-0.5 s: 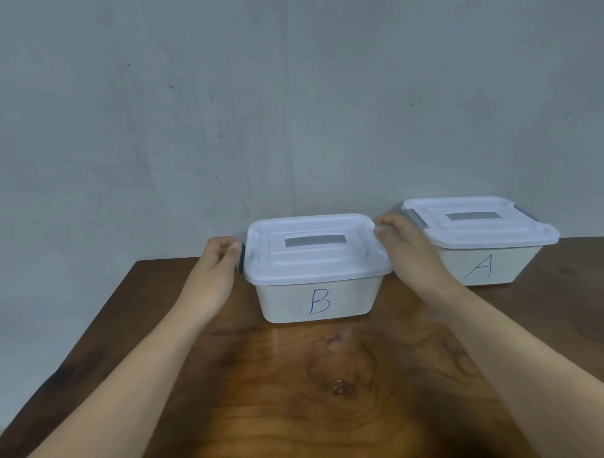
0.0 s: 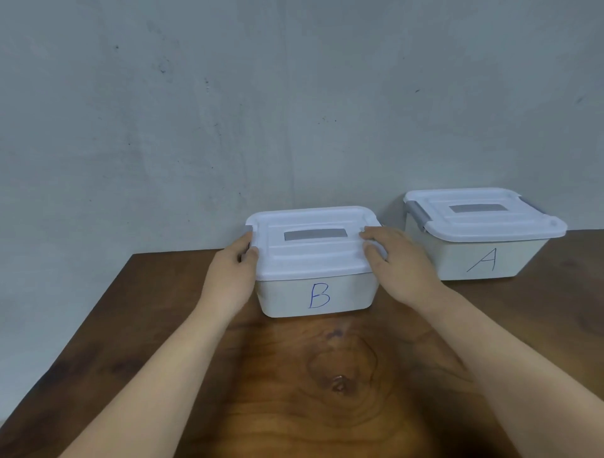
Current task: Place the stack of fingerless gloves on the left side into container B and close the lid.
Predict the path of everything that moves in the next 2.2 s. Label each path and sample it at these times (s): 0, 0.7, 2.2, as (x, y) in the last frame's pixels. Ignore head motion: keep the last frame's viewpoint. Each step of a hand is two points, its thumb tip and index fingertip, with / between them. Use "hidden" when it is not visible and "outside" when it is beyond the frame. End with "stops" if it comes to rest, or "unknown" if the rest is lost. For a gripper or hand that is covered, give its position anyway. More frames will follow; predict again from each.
white lidded container labeled A: (481, 233) (481, 233) (458, 252)
left hand: (252, 248)/(259, 233) (335, 242)/(317, 222) (355, 244)/(334, 211)
right hand: (369, 244)/(362, 234) (377, 245)/(377, 230) (413, 253)/(422, 207)

